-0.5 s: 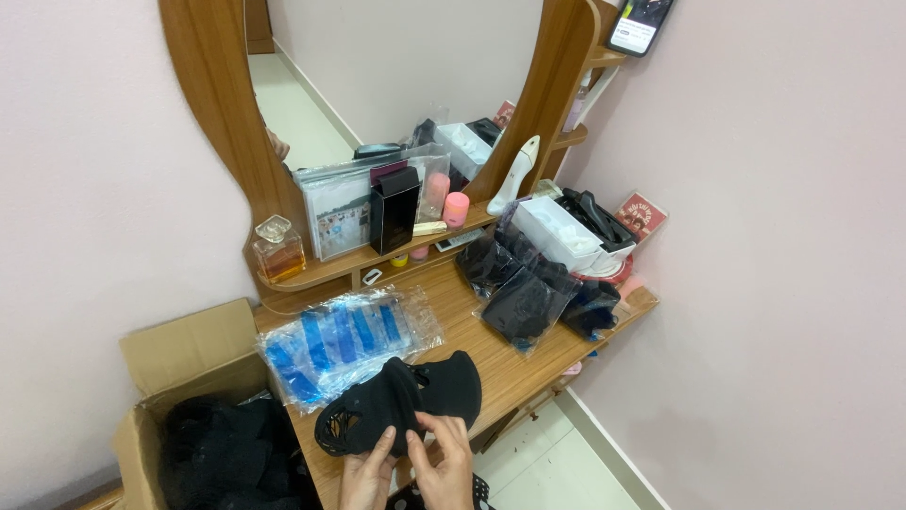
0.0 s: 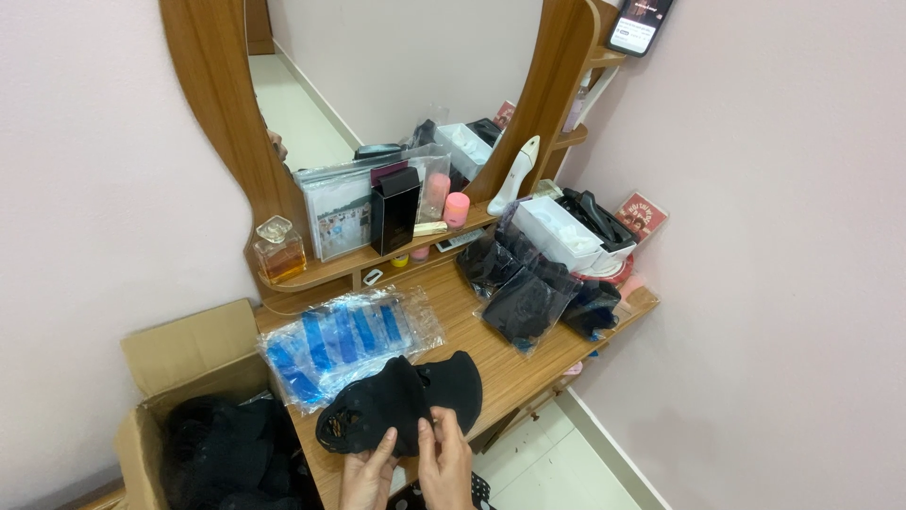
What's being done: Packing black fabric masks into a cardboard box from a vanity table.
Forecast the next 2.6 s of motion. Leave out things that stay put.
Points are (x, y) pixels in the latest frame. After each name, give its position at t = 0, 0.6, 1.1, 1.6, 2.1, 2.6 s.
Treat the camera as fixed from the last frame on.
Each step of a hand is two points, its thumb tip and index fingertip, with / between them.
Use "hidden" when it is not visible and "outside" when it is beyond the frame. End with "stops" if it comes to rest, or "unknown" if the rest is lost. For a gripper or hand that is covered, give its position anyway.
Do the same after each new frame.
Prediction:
black fabric mask: (409, 394) (444, 375) (446, 387) stops
right hand: (424, 422)/(422, 420) (467, 398)/(468, 396) (470, 400)/(473, 392) (465, 405)/(472, 387) (464, 404)/(470, 387) (452, 411)/(446, 402)

